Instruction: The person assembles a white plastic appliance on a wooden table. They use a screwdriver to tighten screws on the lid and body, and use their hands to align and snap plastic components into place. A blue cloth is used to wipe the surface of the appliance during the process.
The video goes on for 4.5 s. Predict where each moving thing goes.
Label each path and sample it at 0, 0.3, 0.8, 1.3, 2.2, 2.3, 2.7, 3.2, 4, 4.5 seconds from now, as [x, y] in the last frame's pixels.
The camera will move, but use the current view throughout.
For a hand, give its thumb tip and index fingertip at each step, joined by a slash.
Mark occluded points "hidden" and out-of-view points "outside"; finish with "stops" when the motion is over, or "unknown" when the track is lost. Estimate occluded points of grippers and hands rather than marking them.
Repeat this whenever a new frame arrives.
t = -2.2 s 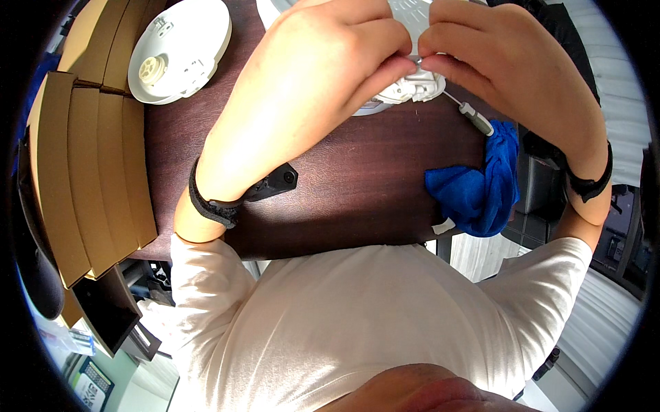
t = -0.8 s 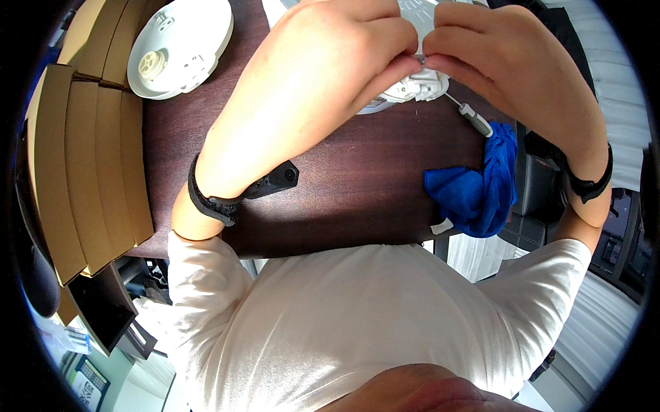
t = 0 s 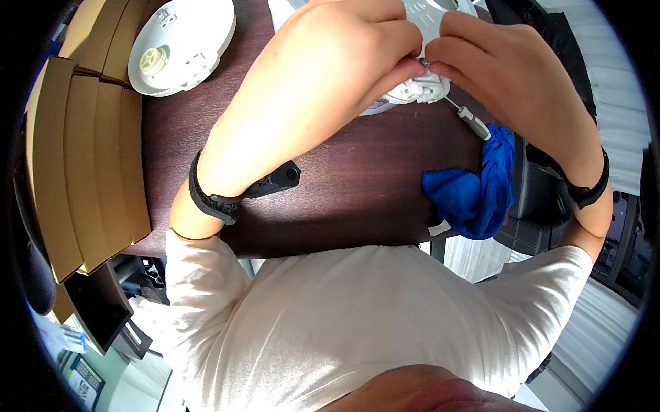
right hand: [453, 76]/[459, 66] [440, 74]/[455, 62] [434, 66]/[437, 58] [430, 72]/[433, 58] [435, 61]/[442, 63] [436, 61]/[444, 65] [431, 62]/[445, 66] [431, 60]/[437, 53] [435, 62]/[437, 55] [440, 75]/[432, 55]

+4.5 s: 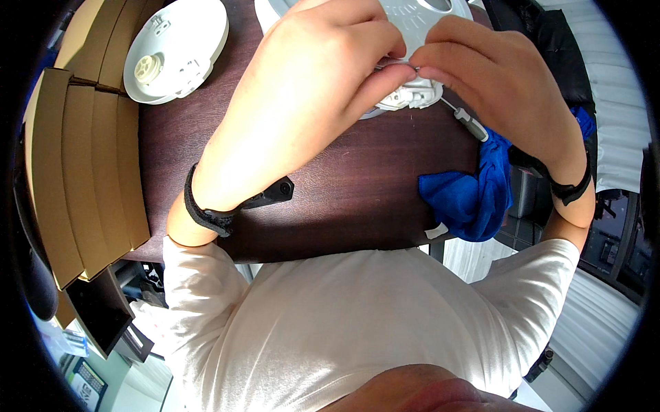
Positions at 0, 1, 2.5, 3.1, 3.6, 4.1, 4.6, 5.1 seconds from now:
right hand: [432, 79]/[423, 58] [425, 81]/[422, 59] [416, 93]/[430, 62] [435, 78]/[427, 51] [437, 75]/[432, 60] [434, 78]/[425, 59] [436, 75]/[446, 64] [434, 80]/[452, 66]

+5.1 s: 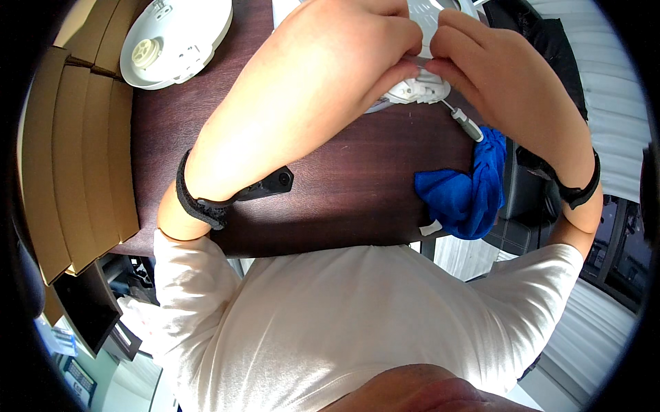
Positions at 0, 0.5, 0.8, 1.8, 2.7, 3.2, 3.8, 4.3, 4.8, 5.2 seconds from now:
small metal screw: [426, 63] [429, 64] [429, 63] [430, 62] [432, 60] hidden hidden [417, 79] [417, 79] [429, 72]
left hand: [414, 71]/[411, 51] [412, 71]/[410, 51] [413, 73]/[412, 53] [412, 75]/[414, 54] [409, 77]/[412, 55] [409, 74]/[413, 52] [403, 74]/[410, 48] [391, 77]/[400, 44] [391, 72]/[404, 41] [394, 68]/[405, 40]
right hand: [443, 77]/[460, 65] [434, 72]/[437, 58] [439, 70]/[441, 57] [439, 74]/[429, 55] [436, 76]/[437, 58] [443, 74]/[440, 55] [449, 94]/[448, 67] [421, 132]/[422, 84] [429, 84]/[427, 71] [418, 80]/[434, 81]

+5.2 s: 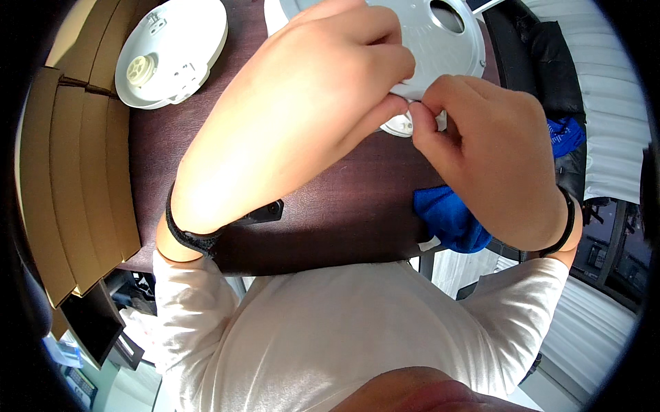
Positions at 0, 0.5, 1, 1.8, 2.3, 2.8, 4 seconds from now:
small metal screw: [431, 105] [446, 96] [461, 87] [429, 84] [435, 93] [427, 94] [424, 94]
left hand: [394, 101]/[408, 71] [396, 97]/[401, 67] [420, 99]/[421, 66] [412, 95]/[411, 78] [401, 102]/[403, 81] [401, 100]/[407, 79] [416, 106]/[418, 84]
right hand: [419, 110]/[435, 112] [421, 100]/[435, 96] [463, 87]/[463, 87] [431, 85]/[434, 78] [440, 85]/[442, 84] [428, 84]/[447, 87] [433, 90]/[436, 81]

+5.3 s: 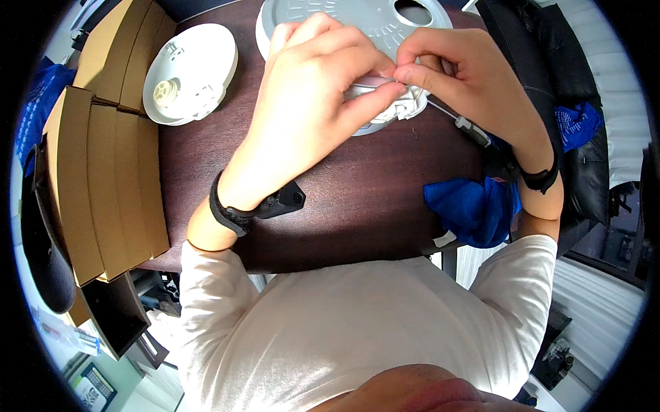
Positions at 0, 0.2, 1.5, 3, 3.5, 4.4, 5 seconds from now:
left hand: [384, 87]/[380, 72] [383, 87]/[379, 72] [374, 93]/[368, 70] [378, 93]/[367, 74] [379, 91]/[366, 73] [377, 92]/[364, 71] [369, 95]/[391, 72]
right hand: [395, 77]/[405, 68] [395, 76]/[406, 69] [408, 85]/[409, 71] [398, 77]/[399, 67] [401, 73]/[407, 61] [407, 77]/[407, 72] [473, 95]/[472, 81]

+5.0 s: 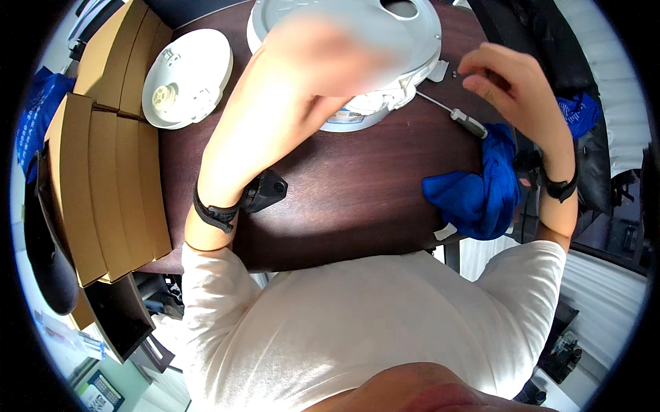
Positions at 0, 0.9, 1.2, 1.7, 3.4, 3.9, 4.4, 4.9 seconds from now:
small metal screw: [454, 73] [454, 73] [452, 74] [475, 54] [265, 53] [265, 53] [272, 51] [256, 45]
left hand: [359, 88]/[379, 63] [348, 85]/[377, 66] [355, 87]/[371, 64] [352, 76]/[360, 42] [275, 48]/[279, 30] [277, 44]/[283, 28] [271, 44]/[277, 29] [265, 45]/[274, 32]
right hand: [463, 84]/[462, 69] [463, 74]/[467, 73] [448, 74]/[460, 79] [467, 53]/[460, 57] [298, 46]/[307, 42] [302, 53]/[314, 47] [299, 47]/[315, 53] [303, 44]/[309, 37]

